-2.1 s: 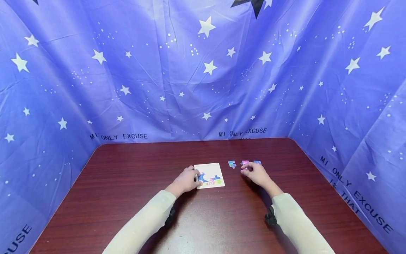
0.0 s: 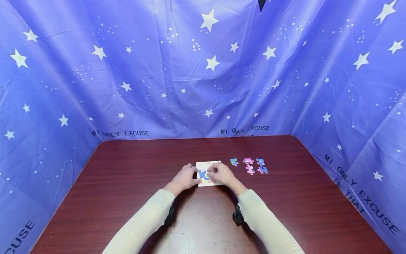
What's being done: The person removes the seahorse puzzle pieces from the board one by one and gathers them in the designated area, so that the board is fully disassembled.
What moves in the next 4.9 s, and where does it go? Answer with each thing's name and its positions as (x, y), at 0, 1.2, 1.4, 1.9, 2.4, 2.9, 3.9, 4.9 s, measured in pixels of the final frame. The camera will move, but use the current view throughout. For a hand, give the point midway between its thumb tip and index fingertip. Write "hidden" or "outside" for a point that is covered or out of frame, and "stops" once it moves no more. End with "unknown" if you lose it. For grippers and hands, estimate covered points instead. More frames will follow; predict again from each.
blue and white puzzle piece: (203, 174) (204, 174) (204, 174) (203, 173) (203, 173) (204, 173) (205, 172) (211, 171)
right hand: (210, 174) (210, 175) (210, 174) (210, 174) (210, 174) (211, 174) (212, 173) (219, 172)

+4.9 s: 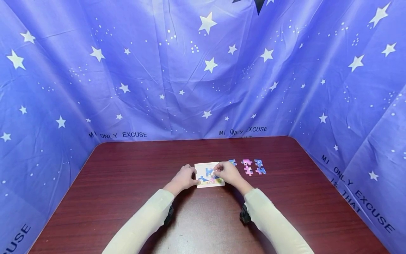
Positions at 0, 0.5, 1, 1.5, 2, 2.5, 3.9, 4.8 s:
blue and white puzzle piece: (210, 172) (213, 172) (217, 172) (220, 172) (224, 173) (226, 173) (235, 174) (236, 174)
right hand: (217, 173) (221, 173) (224, 173) (228, 174) (231, 174) (234, 174) (244, 175) (244, 175)

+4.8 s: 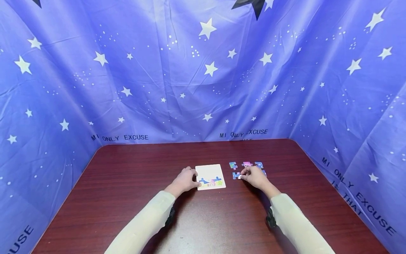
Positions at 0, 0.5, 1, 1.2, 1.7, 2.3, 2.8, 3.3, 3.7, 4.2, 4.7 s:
left hand: (201, 182) (201, 182) (202, 182) (202, 182) (202, 182) (202, 182) (202, 182) (202, 182) (202, 182) (206, 187) (207, 188)
right hand: (244, 177) (244, 177) (243, 176) (243, 176) (243, 176) (243, 175) (238, 175) (230, 179) (226, 182) (223, 183) (222, 183)

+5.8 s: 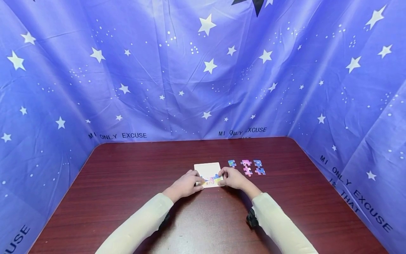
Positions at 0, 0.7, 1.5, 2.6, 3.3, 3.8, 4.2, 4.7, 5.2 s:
yellow and blue corner puzzle piece: (218, 179) (218, 178) (219, 178) (222, 178) (226, 178) (229, 178) (233, 179) (237, 179) (241, 180)
right hand: (221, 182) (222, 181) (222, 181) (227, 180) (231, 180) (234, 180) (238, 180) (242, 181) (246, 181)

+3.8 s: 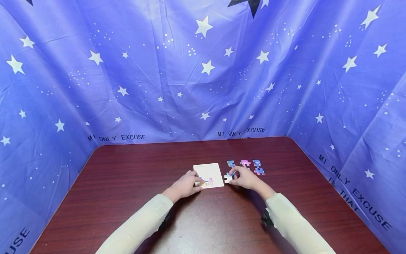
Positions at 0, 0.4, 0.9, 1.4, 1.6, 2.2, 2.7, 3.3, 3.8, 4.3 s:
yellow and blue corner puzzle piece: (228, 179) (232, 179) (236, 180) (239, 180) (241, 180) (245, 181) (249, 180) (253, 180) (257, 180) (260, 180)
right hand: (233, 180) (237, 181) (241, 181) (245, 182) (246, 182) (251, 183) (254, 182) (258, 181) (262, 181) (266, 182)

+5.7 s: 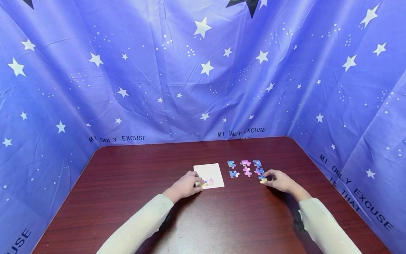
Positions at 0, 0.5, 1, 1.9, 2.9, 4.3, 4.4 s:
right hand: (268, 182) (268, 182) (269, 181) (269, 182) (251, 176) (214, 182) (214, 182)

